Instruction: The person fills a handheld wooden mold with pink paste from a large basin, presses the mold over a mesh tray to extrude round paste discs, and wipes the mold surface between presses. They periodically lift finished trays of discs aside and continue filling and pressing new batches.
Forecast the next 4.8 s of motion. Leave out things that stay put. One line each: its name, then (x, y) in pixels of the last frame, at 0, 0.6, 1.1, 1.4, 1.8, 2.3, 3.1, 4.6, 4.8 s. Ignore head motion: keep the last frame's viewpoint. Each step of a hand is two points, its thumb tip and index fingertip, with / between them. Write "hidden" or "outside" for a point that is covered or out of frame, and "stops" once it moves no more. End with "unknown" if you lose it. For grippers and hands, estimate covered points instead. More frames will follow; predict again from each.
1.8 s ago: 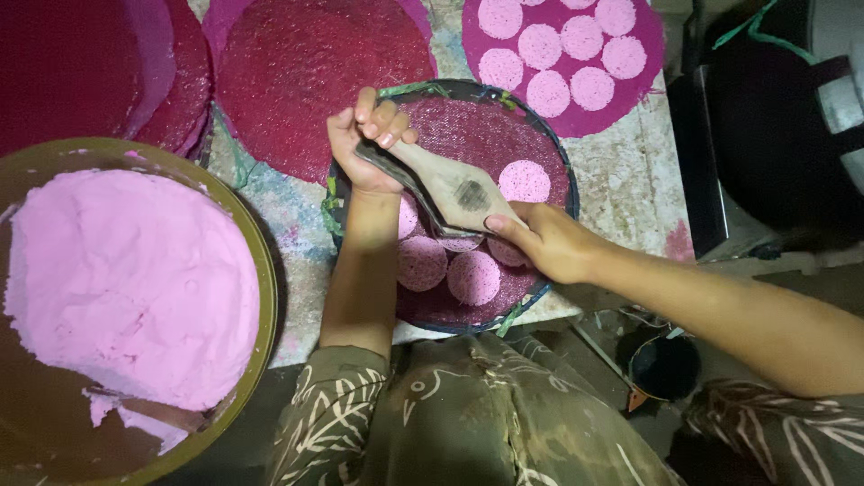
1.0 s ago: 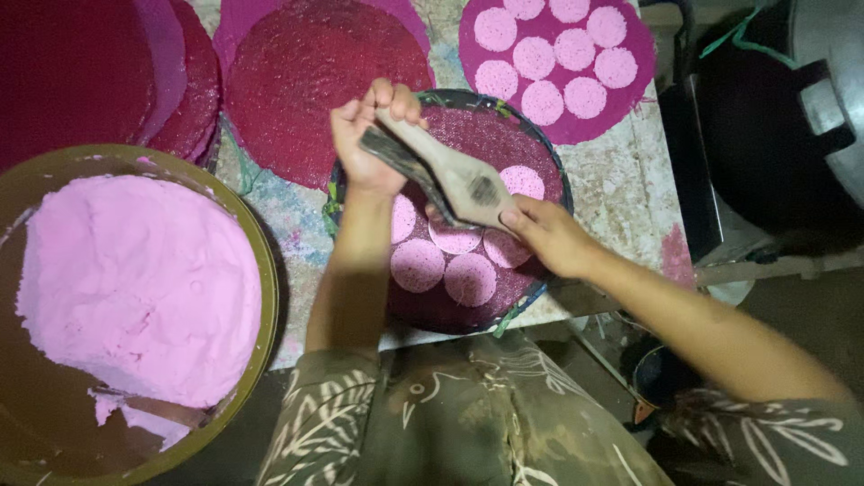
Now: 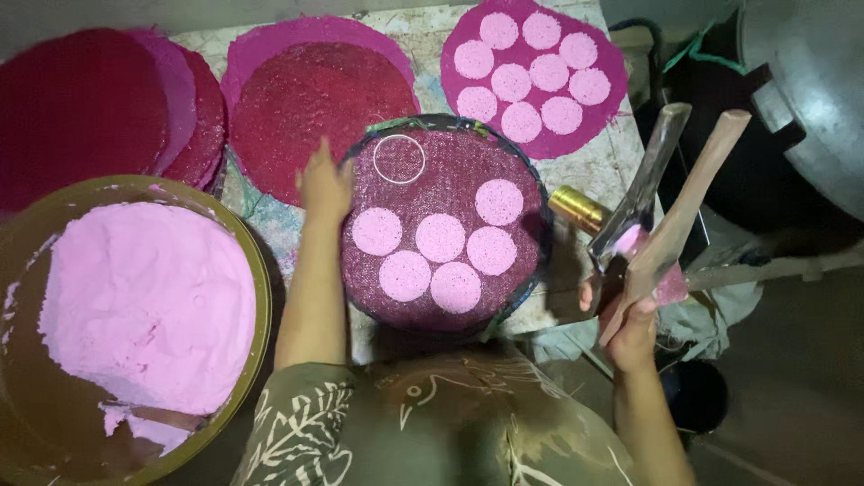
wooden paste press with brass nozzle: (641, 236) (551, 203) (563, 224) (570, 224) (541, 222) (470, 224) (386, 250) outside outside
thin white ring: (398, 159) (398, 159) (398, 159) (398, 159) (380, 241) (382, 265) stops
round black lattice tray: (443, 229) (442, 232) (452, 238) (428, 221) stops
left hand: (357, 157)/(325, 128) (379, 291)/(327, 268) (380, 284)/(379, 251) (380, 302)/(360, 270) (384, 273)/(383, 266) (382, 255)/(362, 214) (266, 217)/(298, 229) (346, 477)/(357, 456) outside/(263, 475)
right hand: (654, 307)/(612, 256) (565, 271)/(527, 253) (571, 294)/(542, 261) (578, 294)/(545, 264) (552, 289)/(518, 264) (506, 283)/(485, 272) (417, 256)/(453, 269) outside/(410, 438) outside/(361, 456)

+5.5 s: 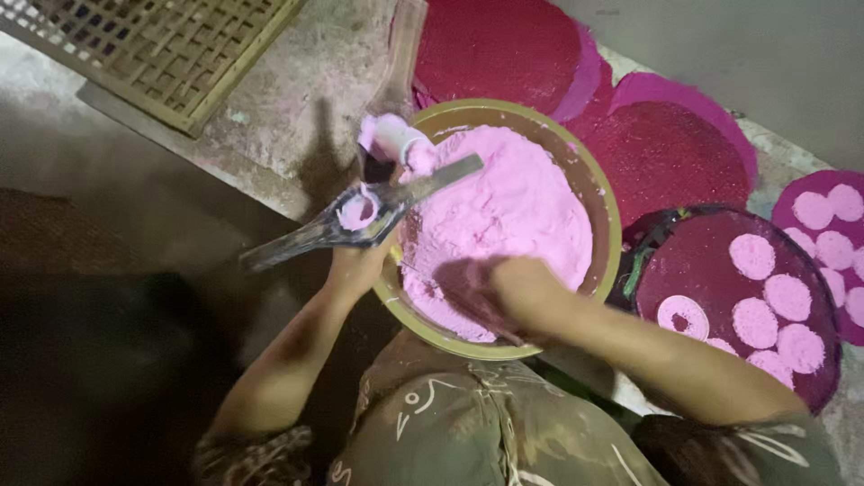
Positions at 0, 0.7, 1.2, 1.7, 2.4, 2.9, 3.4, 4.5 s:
wooden paste press with brass nozzle: (374, 189) (367, 193) (417, 212) (448, 236) (443, 218) (436, 225) (402, 188) (503, 224)
wooden-handled knife: (462, 300) (462, 241) (514, 278) (513, 277) (524, 252) (526, 265) (511, 216) hidden
left hand: (397, 224)/(396, 212) (392, 210)/(381, 203) (436, 238)/(411, 181) (469, 253)/(467, 222) (456, 242)/(449, 194) (452, 250)/(441, 185) (419, 207)/(407, 167) (484, 266)/(494, 261)
right hand: (498, 293)/(498, 282) (483, 254)/(463, 231) (585, 270)/(545, 264) (580, 312)/(562, 280) (618, 289)/(594, 254) (602, 298)/(574, 257) (552, 257)/(545, 223) (623, 259)/(609, 166)

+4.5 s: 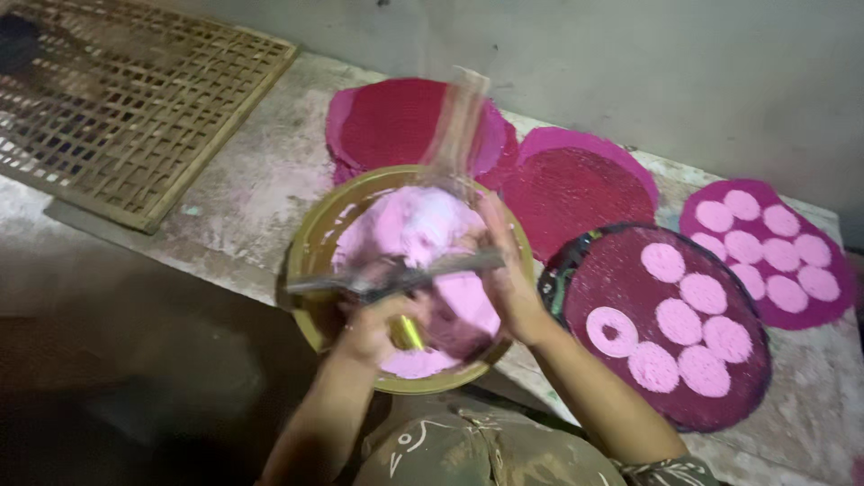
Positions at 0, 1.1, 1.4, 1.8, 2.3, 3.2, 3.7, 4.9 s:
wooden paste press with brass nozzle: (412, 263) (745, 336) (712, 352) (674, 313) (671, 305) (775, 347) (860, 414) (832, 427)
thin white ring: (612, 332) (612, 332) (612, 332) (612, 332) (612, 332) (613, 332) (630, 283) (656, 338)
left hand: (412, 306)/(422, 300) (733, 372)/(764, 302) (642, 282)/(675, 246) (593, 237)/(611, 232) (595, 228)/(617, 226) (605, 367)/(601, 290) (622, 309)/(611, 236) (639, 368)/(632, 305)
right hand: (494, 272)/(481, 201) (857, 405)/(734, 371) (777, 396)/(707, 403) (716, 349)/(712, 390) (719, 344)/(690, 355) (841, 424)/(727, 372) outside/(790, 424) outside/(764, 430)

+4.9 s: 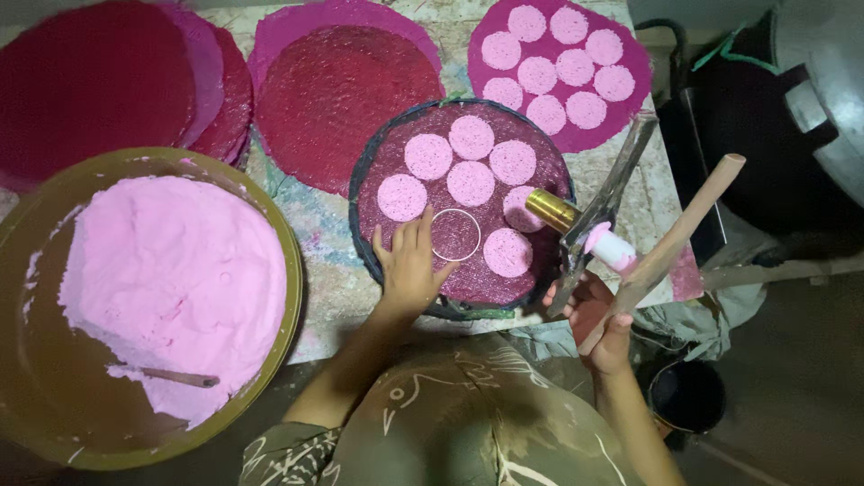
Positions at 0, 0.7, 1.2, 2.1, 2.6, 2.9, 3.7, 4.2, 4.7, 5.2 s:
wooden paste press with brass nozzle: (614, 250) (504, 259) (477, 204) (463, 200) (478, 196) (471, 191) (634, 227) (579, 210) (418, 220) (420, 223)
thin white ring: (454, 235) (460, 229) (460, 229) (460, 229) (460, 229) (460, 229) (434, 239) (409, 248) (407, 254) (407, 254)
left hand: (458, 264)/(426, 207) (405, 181)/(442, 152) (377, 146)/(383, 141) (370, 129)/(379, 135) (389, 126)/(400, 129) (373, 117)/(396, 119) (444, 279)/(410, 203) (424, 280)/(376, 217) (280, 188)/(322, 192) (308, 199)/(333, 210)
right hand: (629, 321)/(572, 272) (563, 272)/(521, 302) (526, 220)/(530, 265) (498, 227)/(499, 232) (519, 217)/(519, 239) (510, 223)/(501, 214) (648, 301)/(606, 268) (609, 280)/(562, 261) (465, 225)/(485, 243) (454, 236)/(476, 232)

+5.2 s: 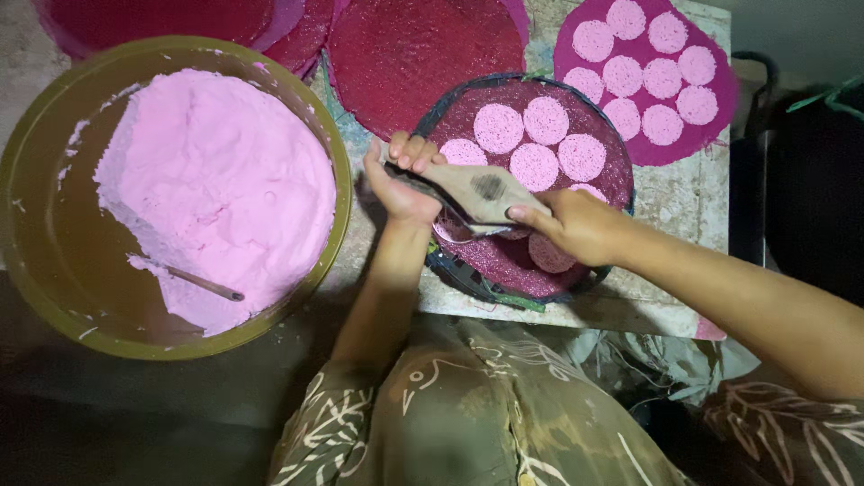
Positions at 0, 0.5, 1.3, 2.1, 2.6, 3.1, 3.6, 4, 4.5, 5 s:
wooden paste press with brass nozzle: (475, 193) (448, 186) (448, 174) (481, 39) (354, 53) stops
thin white ring: (456, 221) (456, 221) (456, 221) (410, 269) (371, 269) hidden hidden hidden hidden hidden
dark red mesh sheet with paste discs: (527, 186) (527, 186) (527, 186) (527, 186) (527, 186) (527, 186) (502, 192) stops
left hand: (371, 139)/(393, 157) (345, 123)/(367, 148) (338, 111)/(375, 125) (425, 298)/(388, 241) (387, 283)/(369, 240) (415, 222)/(408, 195) (395, 152)/(394, 155) (398, 153)/(385, 150) (413, 145)/(395, 147) (409, 148)/(399, 138)
right hand: (513, 214)/(529, 217) (489, 210)/(500, 217) (493, 204)/(511, 201) (487, 109)/(505, 96) (345, 98)/(360, 62) (620, 168)/(630, 158) (601, 207)/(617, 192) (600, 203)/(607, 193) (604, 187)/(607, 190) (595, 196)/(611, 185)

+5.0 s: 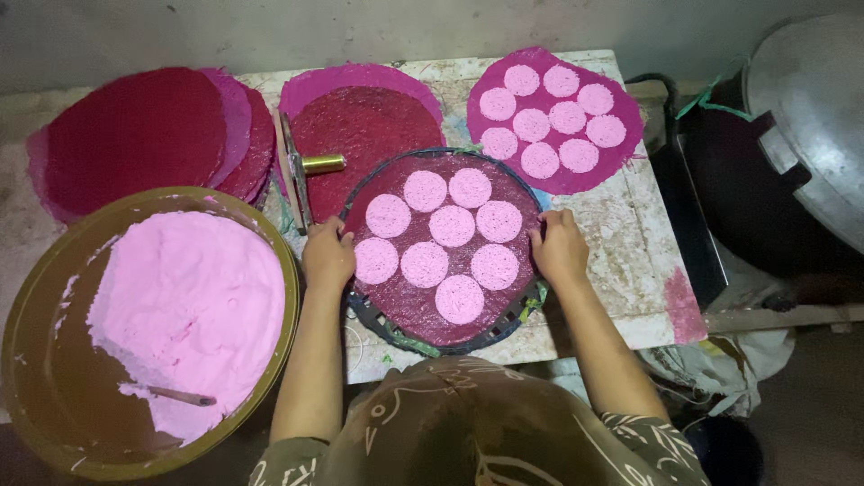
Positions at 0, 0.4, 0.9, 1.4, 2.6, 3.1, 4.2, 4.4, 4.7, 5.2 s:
round black lattice tray: (443, 254) (443, 254) (443, 254) (443, 254) (443, 254) (442, 244) (387, 251) (387, 251) (387, 251) (378, 252)
dark red mesh sheet with paste discs: (443, 247) (432, 247) (427, 244) (543, 216) (588, 190) stops
olive basin of pink paste: (151, 332) (151, 332) (151, 332) (151, 332) (151, 332) (151, 332) (131, 341) (99, 343) (100, 336) (93, 321)
left hand: (352, 231)/(342, 225) (342, 230)/(333, 225) (344, 223)/(333, 220) (460, 154)/(450, 150) (532, 122)/(527, 101) (340, 279)/(334, 265) (126, 446)/(88, 442) (77, 447)/(25, 438) (200, 402)/(185, 378) (345, 305)/(327, 283)
right hand: (532, 232)/(544, 218) (521, 233)/(538, 218) (528, 219)/(535, 213) (667, 199)/(669, 195) (620, 259)/(617, 251) (527, 253)/(518, 245) (289, 306)/(282, 261) (256, 326)/(260, 274) (270, 276)/(256, 252) (394, 130)/(421, 115)

